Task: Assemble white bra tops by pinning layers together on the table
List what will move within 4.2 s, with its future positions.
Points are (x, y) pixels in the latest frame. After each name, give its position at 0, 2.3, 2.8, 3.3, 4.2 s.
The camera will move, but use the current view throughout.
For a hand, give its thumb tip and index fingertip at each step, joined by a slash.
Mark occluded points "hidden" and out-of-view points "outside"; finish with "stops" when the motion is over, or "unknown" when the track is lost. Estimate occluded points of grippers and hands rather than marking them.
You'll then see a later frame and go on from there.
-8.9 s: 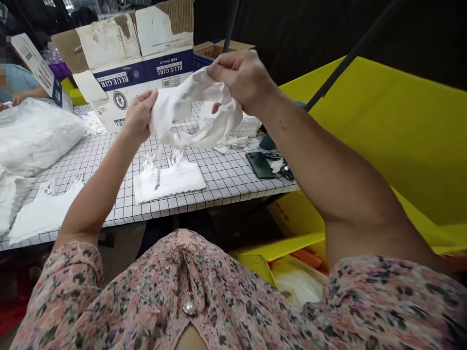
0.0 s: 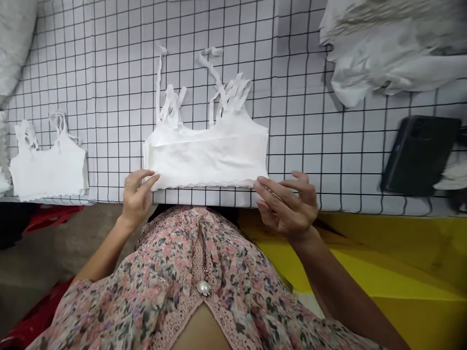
white bra top: (207, 156) (211, 152) (211, 152) (212, 165) (201, 160)
loose pile of white bra tops: (398, 68) (354, 70) (338, 89) stops
left hand: (149, 184)/(165, 175) (288, 104)/(340, 50) (118, 90)/(118, 83) (165, 82)/(157, 79) (166, 88)/(171, 54)
right hand: (249, 196)/(242, 183) (362, 78)/(404, 16) (313, 185)/(332, 184) (275, 114)/(278, 112) (155, 57)/(158, 79)

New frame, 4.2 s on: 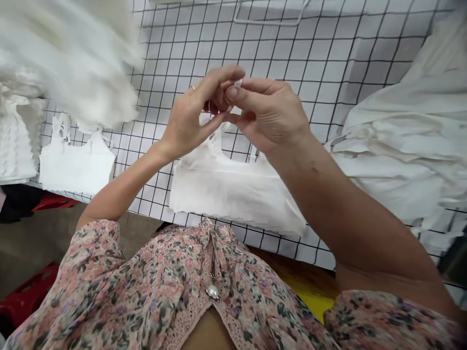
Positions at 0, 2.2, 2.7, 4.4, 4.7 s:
white bra top: (235, 190) (263, 195) stops
bundle of white bra tops: (77, 58) hidden (436, 168) (407, 154) (395, 166)

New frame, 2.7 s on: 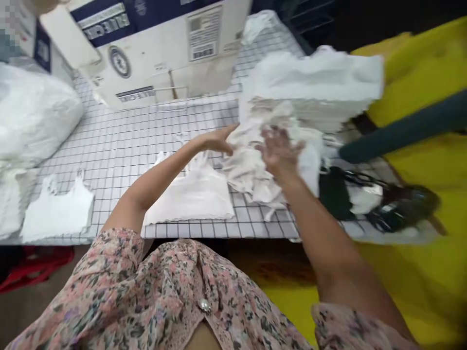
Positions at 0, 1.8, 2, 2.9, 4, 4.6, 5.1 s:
white bra top: (191, 194) (191, 194) (191, 194) (187, 206) (177, 200) (181, 195) (194, 197)
bundle of white bra tops: (270, 160) (270, 158) (261, 165) stops
left hand: (228, 155)/(240, 124) (253, 152)/(273, 134) (160, 141)/(165, 130) (140, 183)/(144, 181) (152, 171)/(157, 177) (151, 169)/(155, 174) (165, 203)/(168, 203)
right hand: (259, 145)/(262, 129) (261, 142)/(263, 137) (276, 137)/(269, 137) (159, 184)/(159, 190) (157, 165)/(153, 168) (159, 207)/(173, 213) (182, 230)/(191, 242)

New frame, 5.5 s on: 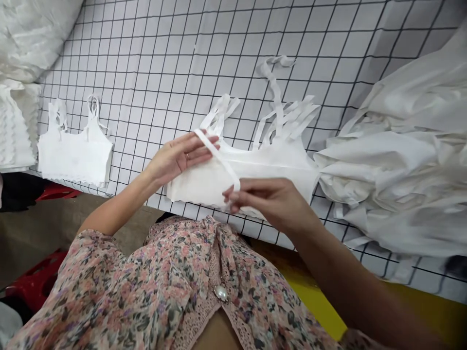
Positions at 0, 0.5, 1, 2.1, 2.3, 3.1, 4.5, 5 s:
white bra top: (244, 171) (233, 184) (237, 182) (241, 189) (241, 190) (241, 191) (248, 180) (243, 181)
left hand: (202, 144)/(207, 141) (197, 131)/(198, 140) (225, 156)/(218, 158) (221, 168)/(218, 171) (218, 169)/(217, 173) (219, 169)/(219, 174) (216, 170)/(211, 170) (200, 169)/(193, 158)
right hand: (225, 200)/(226, 205) (219, 146)/(228, 153) (219, 145)/(227, 126) (227, 168)/(224, 170) (229, 169)/(225, 170) (228, 171)/(224, 174) (209, 145)/(229, 141) (210, 114)/(206, 110)

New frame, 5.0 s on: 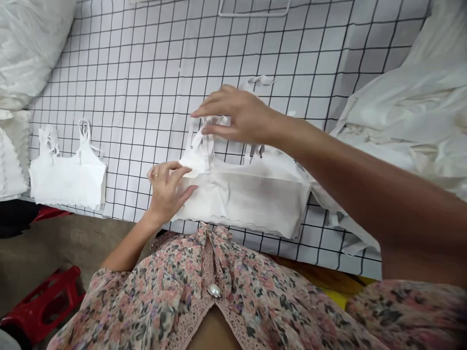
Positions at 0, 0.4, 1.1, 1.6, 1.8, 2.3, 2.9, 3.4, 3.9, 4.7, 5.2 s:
white bra top: (239, 194) (233, 187) (246, 194) (227, 190) (232, 192) (237, 201) (253, 215) (249, 203) (239, 195) stops
left hand: (196, 186)/(189, 176) (176, 205)/(181, 202) (203, 197)/(208, 173) (248, 81)/(243, 97) (283, 63)/(266, 87) (323, 86)/(309, 89) (338, 164)/(289, 166) (277, 176)/(273, 179) (263, 186)/(260, 187) (262, 185)/(259, 192) (262, 187)/(261, 192)
right hand: (201, 133)/(197, 129) (287, 213)/(298, 228) (279, 197)/(291, 170) (242, 87)/(250, 91) (261, 88)/(260, 94) (291, 118)/(285, 116) (308, 155)/(280, 149) (294, 174)/(291, 178) (280, 185)/(275, 191) (279, 192)/(276, 196) (278, 192)/(270, 197)

